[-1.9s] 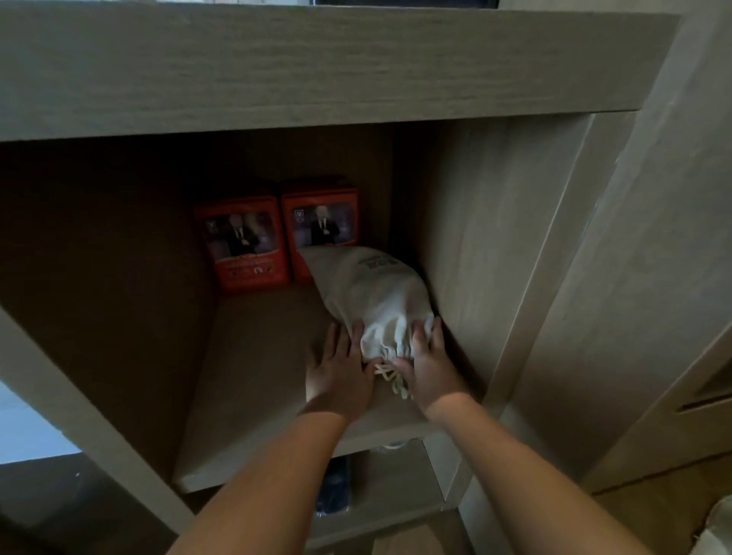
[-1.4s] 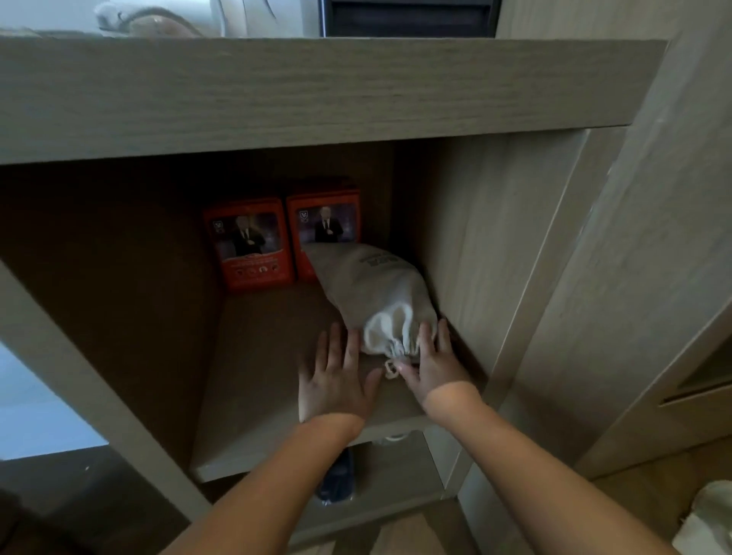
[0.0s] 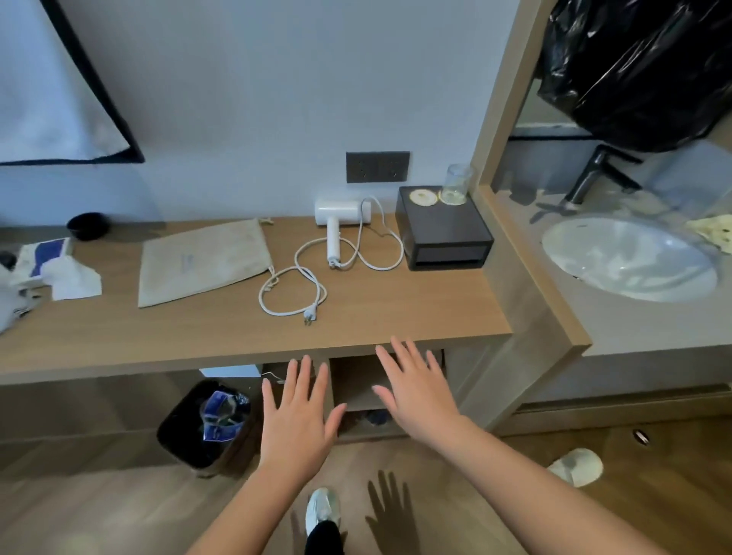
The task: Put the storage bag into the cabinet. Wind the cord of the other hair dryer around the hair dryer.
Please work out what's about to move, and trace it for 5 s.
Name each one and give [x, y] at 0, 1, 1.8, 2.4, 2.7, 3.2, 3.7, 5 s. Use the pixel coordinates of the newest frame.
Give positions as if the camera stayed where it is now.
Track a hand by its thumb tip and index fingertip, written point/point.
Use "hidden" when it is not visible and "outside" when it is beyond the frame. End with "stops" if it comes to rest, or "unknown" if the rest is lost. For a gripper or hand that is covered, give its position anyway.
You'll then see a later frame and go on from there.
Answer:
white folding hair dryer with cord: [339, 217] [339, 217] [340, 217] [312, 193] [310, 186] [310, 193] [315, 209] [322, 198]
left hand: [340, 398]/[318, 377] [310, 271]/[303, 256] [311, 282]/[303, 262] [309, 208]/[290, 177] [319, 176]/[318, 155] [317, 156]/[320, 162] [318, 174]/[316, 184] [303, 159]/[309, 174]
right hand: [373, 381]/[378, 340] [330, 254]/[336, 242] [331, 247]/[343, 235] [339, 222]/[335, 215] [356, 211]/[344, 212] [366, 202]/[361, 196] [351, 221]/[351, 215] [346, 188]/[347, 202]

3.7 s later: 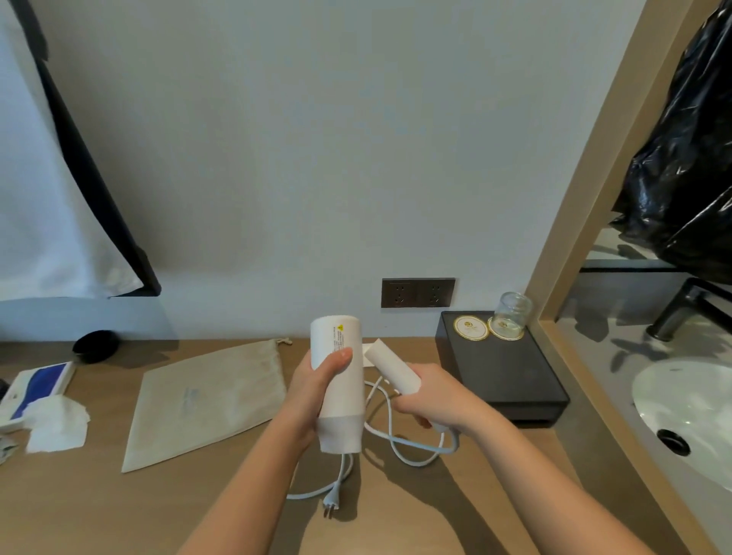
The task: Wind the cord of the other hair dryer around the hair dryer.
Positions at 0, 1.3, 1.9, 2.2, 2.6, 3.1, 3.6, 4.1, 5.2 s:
white folding hair dryer with cord: [345, 378] [355, 367] [385, 338] [404, 294] [428, 280] [418, 331] [415, 363] [412, 409] [413, 369]
left hand: [354, 358]/[349, 349] [336, 332]/[341, 338] [356, 325]/[352, 316] [416, 401]/[421, 348] [420, 399]/[420, 412] [385, 356]/[347, 350] [403, 313]/[385, 308] [449, 315]/[428, 302] [422, 288]/[401, 313]
right hand: [393, 405]/[392, 390] [389, 372]/[388, 385] [419, 324]/[432, 337] [444, 290]/[447, 311] [469, 291]/[462, 295] [453, 329]/[462, 336] [447, 370]/[459, 361] [437, 363]/[463, 390] [451, 390]/[457, 365]

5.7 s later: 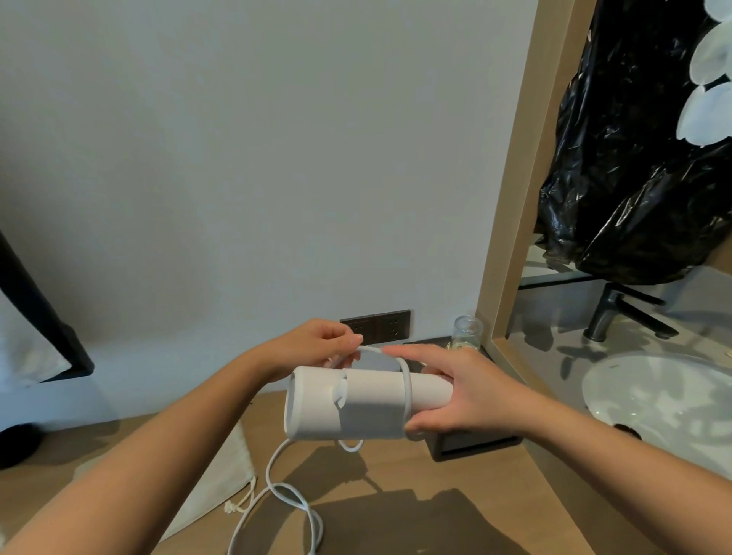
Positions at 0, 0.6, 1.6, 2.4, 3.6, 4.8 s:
white folding hair dryer with cord: [368, 400] [370, 318] [378, 319] [365, 391] [345, 402] [374, 291]
left hand: [364, 338]/[358, 361] [332, 358]/[338, 372] [363, 380]/[349, 402] [361, 345]/[336, 336] [342, 337]/[354, 348] [358, 370]/[350, 326]
right hand: [402, 427]/[379, 346] [391, 319]/[403, 320] [387, 320]/[410, 316] [387, 402]/[383, 367] [367, 424]/[359, 352] [393, 293]/[418, 293]

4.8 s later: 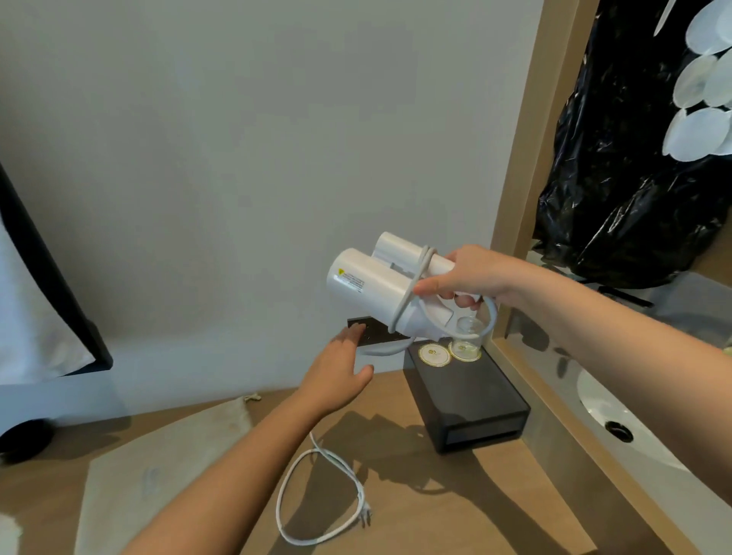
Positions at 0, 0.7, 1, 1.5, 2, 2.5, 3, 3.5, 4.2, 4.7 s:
white folding hair dryer with cord: [391, 288] [414, 299] [394, 329] [363, 373] [359, 388] [359, 389] [372, 344] [369, 315] [399, 305] [376, 325]
left hand: [373, 363]/[364, 322] [397, 329]/[384, 352] [379, 312]/[358, 324] [388, 328]/[362, 324] [368, 313]/[356, 330] [367, 331]/[366, 341] [352, 343]/[345, 369] [366, 384]/[350, 361] [357, 370]/[362, 391] [366, 342]/[347, 352]
right hand: [410, 289]/[431, 291] [418, 313]/[439, 286] [400, 350]/[418, 315] [387, 394]/[383, 342] [387, 414]/[364, 303] [388, 390]/[367, 324] [388, 343]/[390, 321] [394, 316]/[393, 306] [427, 307]/[423, 304] [404, 320]/[395, 306]

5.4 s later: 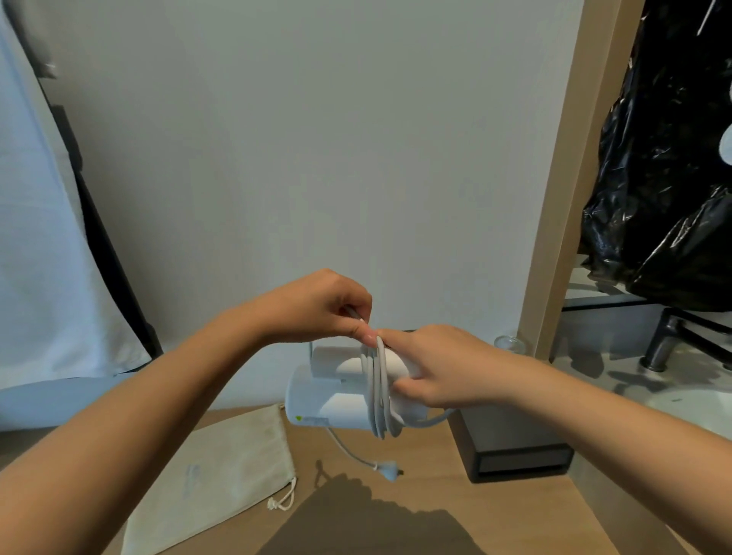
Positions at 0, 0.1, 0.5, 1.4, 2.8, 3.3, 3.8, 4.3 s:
white folding hair dryer with cord: [355, 391] [353, 396] [349, 396] [377, 341] [394, 364] [370, 429] [361, 424] [354, 427]
left hand: [383, 340]/[356, 331] [374, 329]/[354, 327] [370, 323]/[361, 333] [356, 339]/[358, 345] [377, 366]/[361, 372] [373, 328]/[361, 331] [375, 330]/[369, 338] [407, 346]/[401, 345]
right hand: [394, 373]/[369, 344] [396, 378]/[372, 348] [386, 392]/[366, 317] [391, 332]/[384, 294] [412, 353]/[397, 323] [395, 415]/[375, 374] [388, 417]/[382, 348] [383, 417]/[367, 361]

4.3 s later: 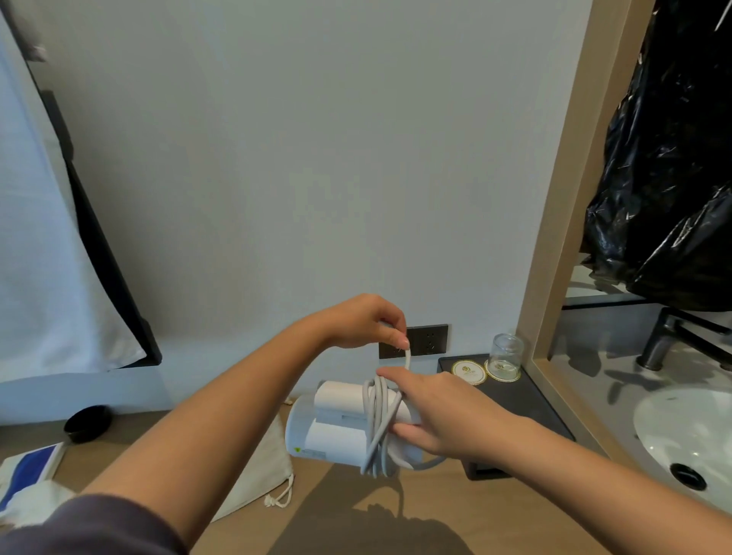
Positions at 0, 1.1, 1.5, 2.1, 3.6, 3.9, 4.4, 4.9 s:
white folding hair dryer with cord: [355, 427] [374, 365] [368, 368] [363, 374] [345, 418] [342, 428] [350, 450] [371, 459]
left hand: [409, 345]/[402, 344] [343, 347]/[347, 357] [338, 405]/[339, 419] [370, 449]/[366, 443] [388, 471]/[396, 471] [390, 506]/[392, 489] [376, 538]/[387, 525] [358, 548]/[368, 525]
right hand: [385, 417]/[369, 360] [391, 354]/[404, 362] [398, 366]/[406, 380] [397, 377]/[400, 392] [378, 427]/[378, 421] [374, 440]/[374, 427] [379, 453]/[381, 456] [395, 468]/[397, 476]

